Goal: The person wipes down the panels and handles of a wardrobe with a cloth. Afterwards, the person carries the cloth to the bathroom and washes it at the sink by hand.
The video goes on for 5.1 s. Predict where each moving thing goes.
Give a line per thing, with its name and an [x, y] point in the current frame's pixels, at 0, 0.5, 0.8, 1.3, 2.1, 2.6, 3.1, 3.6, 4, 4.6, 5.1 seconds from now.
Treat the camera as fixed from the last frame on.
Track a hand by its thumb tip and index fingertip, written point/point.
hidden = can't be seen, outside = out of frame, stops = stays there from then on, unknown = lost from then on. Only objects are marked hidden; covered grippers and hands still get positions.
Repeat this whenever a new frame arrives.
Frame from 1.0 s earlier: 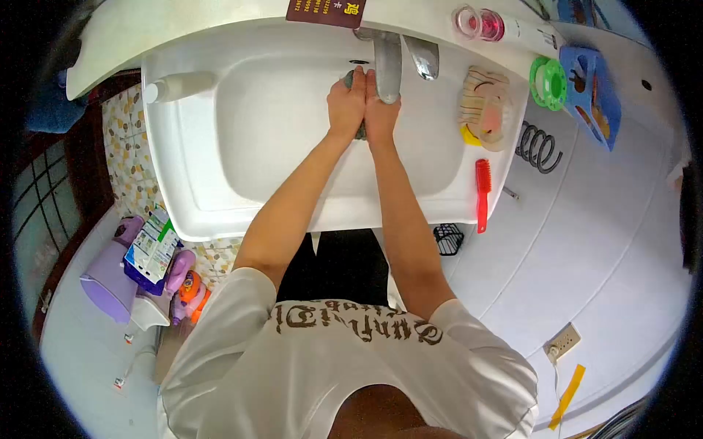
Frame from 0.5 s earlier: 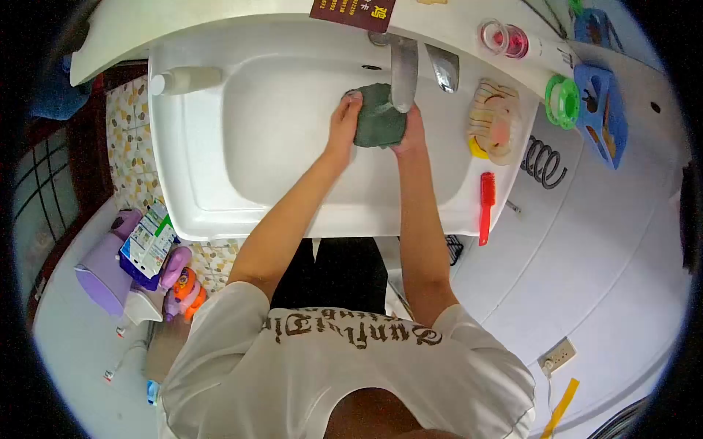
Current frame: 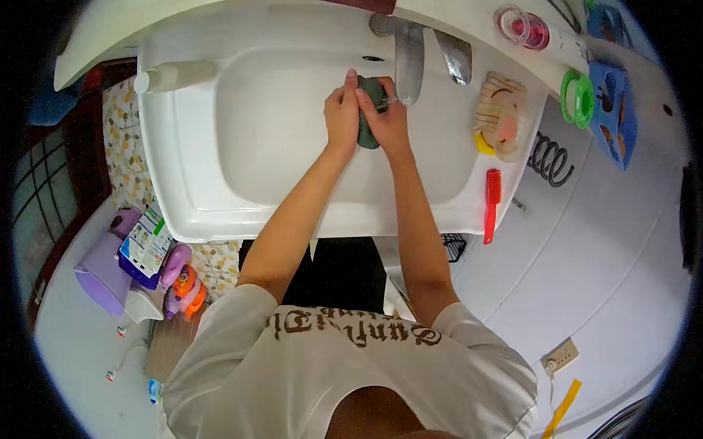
dark green cloth: [370, 110] [374, 110] [374, 109] [371, 104] [351, 94] [358, 105] [374, 112] [376, 112] [369, 104] [360, 111] [367, 101]
left hand: [351, 75]/[366, 93] [360, 75]/[369, 88] [358, 86]/[363, 86] [363, 76]/[372, 90] [341, 77]/[344, 86] [357, 81]/[350, 85] [348, 77]/[370, 87] [349, 80]/[365, 85] [329, 83]/[370, 88] [332, 73]/[367, 85] [351, 72]/[364, 84]
right hand: [364, 89]/[368, 84] [382, 82]/[383, 82] [403, 90]/[406, 79] [372, 79]/[371, 91] [365, 90]/[363, 89] [373, 96]/[372, 94] [416, 89]/[396, 84] [384, 97]/[398, 90] [349, 146]/[349, 121] [377, 89]/[380, 77] [355, 89]/[367, 84]

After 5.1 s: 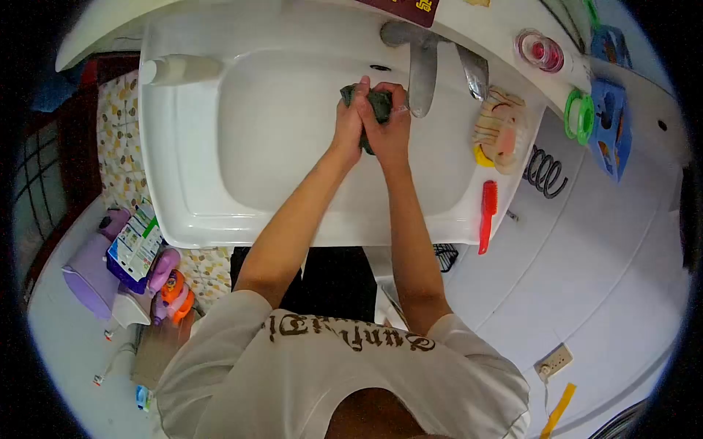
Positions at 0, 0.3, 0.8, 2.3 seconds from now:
dark green cloth: [373, 110] [371, 107] [383, 123] [383, 120]
left hand: [359, 80]/[371, 93] [367, 86]/[375, 100] [382, 104]/[372, 98] [371, 87]/[379, 100]
right hand: [364, 98]/[375, 93] [371, 86]/[377, 93] [393, 97]/[408, 95] [389, 102]/[404, 92]

